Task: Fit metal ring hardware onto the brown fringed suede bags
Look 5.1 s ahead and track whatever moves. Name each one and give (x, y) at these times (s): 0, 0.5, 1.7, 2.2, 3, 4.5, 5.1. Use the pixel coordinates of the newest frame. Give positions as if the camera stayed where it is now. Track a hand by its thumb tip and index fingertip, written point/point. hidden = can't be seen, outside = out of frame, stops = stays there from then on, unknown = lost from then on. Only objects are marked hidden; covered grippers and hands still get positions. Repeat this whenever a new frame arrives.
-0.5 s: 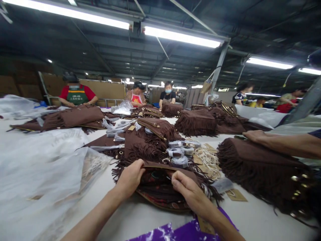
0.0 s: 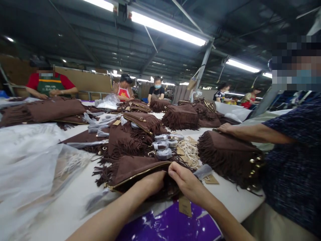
brown fringed suede bag: (140, 175) (141, 174) (143, 176) (146, 170) (151, 176) (145, 179) (145, 179)
wrapped coiled strap with metal clasp: (160, 145) (160, 145) (160, 145) (160, 145) (149, 143) (167, 187) (170, 193)
right hand: (170, 171)/(172, 177) (175, 172)/(177, 177) (177, 182)/(172, 185) (176, 181)/(175, 187) (178, 181)/(177, 188) (178, 176)/(178, 183) (178, 175)/(176, 181)

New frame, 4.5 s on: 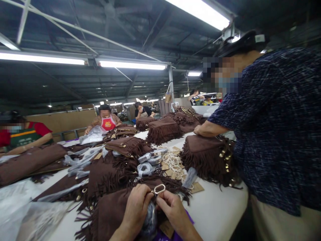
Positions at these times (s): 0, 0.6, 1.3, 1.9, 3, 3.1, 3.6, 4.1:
wrapped coiled strap with metal clasp: (150, 216) (152, 222) (149, 218) (144, 232) (150, 233) (151, 234) (151, 237) (154, 240)
left hand: (150, 192)/(149, 199) (154, 197)/(156, 200) (148, 188)/(148, 194) (158, 198)/(157, 204) (158, 198)/(158, 206) (159, 200)/(158, 208) (158, 203)/(158, 209) (157, 206)/(159, 212)
right hand: (157, 198)/(159, 207) (156, 197)/(156, 205) (166, 199)/(161, 201) (152, 188)/(157, 187) (162, 197)/(163, 199) (161, 199)/(162, 201) (160, 200)/(161, 203) (164, 204)/(162, 213)

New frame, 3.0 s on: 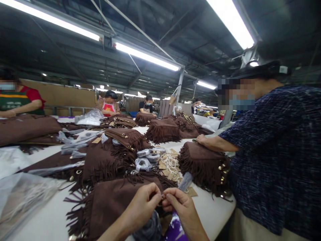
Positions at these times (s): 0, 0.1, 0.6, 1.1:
wrapped coiled strap with metal clasp: (149, 226) (150, 227) (149, 230) (150, 233)
left hand: (161, 195)/(159, 202) (161, 197)/(159, 204) (159, 199)/(158, 205) (156, 202)/(158, 207)
right hand: (167, 195)/(164, 196) (166, 196)/(162, 198) (164, 197)/(161, 200) (164, 201)/(160, 209)

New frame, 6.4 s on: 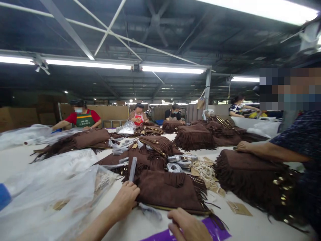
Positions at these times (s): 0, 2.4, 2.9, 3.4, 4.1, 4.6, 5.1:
left hand: (133, 204)/(137, 201) (65, 240)/(83, 227) unknown
right hand: (175, 224)/(168, 222) (82, 236)/(79, 237) unknown

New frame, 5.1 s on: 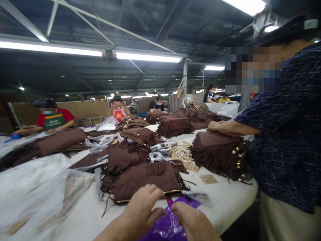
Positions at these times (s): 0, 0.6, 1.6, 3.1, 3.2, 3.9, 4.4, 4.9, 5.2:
brown fringed suede bag: (146, 181) (152, 183) (153, 183) (149, 183) (151, 183) (158, 179) (155, 181) (152, 182) (151, 184)
wrapped coiled strap with metal clasp: (156, 157) (156, 157) (156, 157) (156, 157) (156, 157) (156, 157) (158, 156) (130, 163) (122, 186)
left hand: (160, 211)/(162, 204) (142, 171)/(139, 179) (134, 179)/(140, 173) (131, 191)/(131, 190) (131, 192)/(131, 191) (143, 183)/(142, 187) (156, 163)/(157, 160) (131, 156)/(128, 152) (124, 170)/(122, 169)

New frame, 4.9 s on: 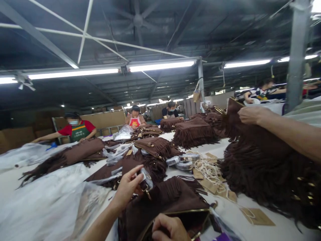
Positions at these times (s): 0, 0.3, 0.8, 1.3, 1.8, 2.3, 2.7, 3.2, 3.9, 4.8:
brown fringed suede bag: (171, 208) (169, 212) (169, 212) (172, 209) (172, 209) (173, 209) (170, 208) (166, 213) stops
wrapped coiled strap with metal clasp: (143, 181) (136, 209) (141, 213) (138, 207) (136, 211) (141, 207) (143, 207) (145, 219) (138, 217) (139, 219)
left hand: (144, 172)/(142, 166) (137, 188)/(136, 186) (143, 221)/(152, 207) (149, 203)/(150, 209) (147, 209)/(155, 201) (148, 205)/(154, 196) (156, 210)/(163, 212) (158, 208)/(160, 205) (162, 229)/(167, 216) (164, 234)/(167, 230)
right hand: (158, 237)/(155, 240) (157, 237)/outside (157, 233)/outside (156, 215)/(161, 227) (155, 223)/(163, 233) (157, 220)/(161, 228) (153, 215)/(161, 225) outside (169, 226)/(168, 229) (169, 228)/(170, 235)

